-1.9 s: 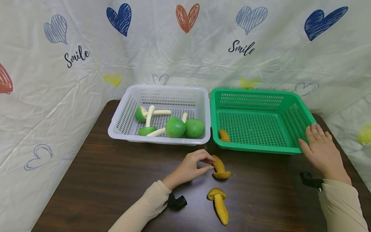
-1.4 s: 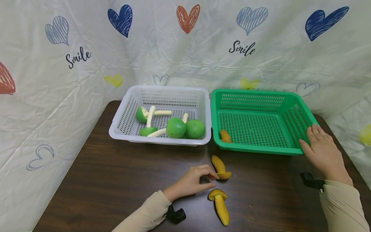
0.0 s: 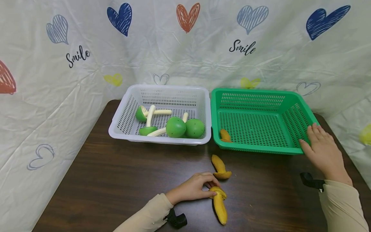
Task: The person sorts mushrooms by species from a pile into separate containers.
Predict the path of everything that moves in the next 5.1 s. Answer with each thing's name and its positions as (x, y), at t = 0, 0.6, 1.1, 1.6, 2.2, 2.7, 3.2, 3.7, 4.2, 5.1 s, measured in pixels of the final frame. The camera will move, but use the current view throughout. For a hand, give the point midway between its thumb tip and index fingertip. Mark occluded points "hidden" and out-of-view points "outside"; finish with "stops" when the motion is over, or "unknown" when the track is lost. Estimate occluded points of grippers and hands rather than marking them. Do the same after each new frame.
yellow-brown toy mushroom: (219, 204) (219, 203) (213, 201) (213, 196) (215, 189) (215, 175) (218, 165) (221, 161) (228, 151) (230, 134)
left hand: (224, 191) (223, 190) (222, 188) (222, 184) (223, 175) (221, 161) (223, 152) (228, 147) (234, 137) (234, 121)

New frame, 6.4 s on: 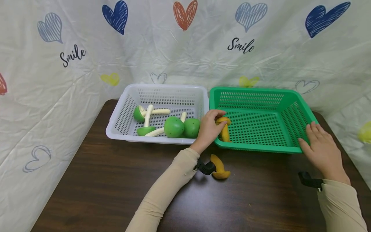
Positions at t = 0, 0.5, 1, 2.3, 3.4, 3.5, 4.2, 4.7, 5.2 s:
yellow-brown toy mushroom: (224, 128) (257, 132) stops
left hand: (232, 116) (229, 116) (229, 122) (229, 154) (227, 175) (227, 176) (228, 177) (228, 178) (231, 177)

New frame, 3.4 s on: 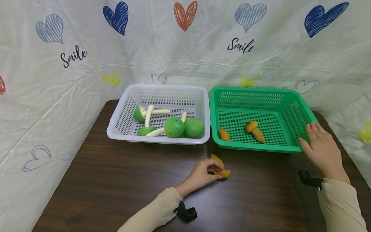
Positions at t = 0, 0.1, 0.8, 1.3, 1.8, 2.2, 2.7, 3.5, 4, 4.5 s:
yellow-brown toy mushroom: (220, 168) (220, 167) (220, 167) (221, 168) (223, 169) (228, 168) (232, 162) (234, 153) (235, 144) (233, 134)
left hand: (228, 175) (228, 176) (228, 177) (228, 177) (231, 176) (232, 172) (234, 164) (235, 152) (237, 143) (238, 133)

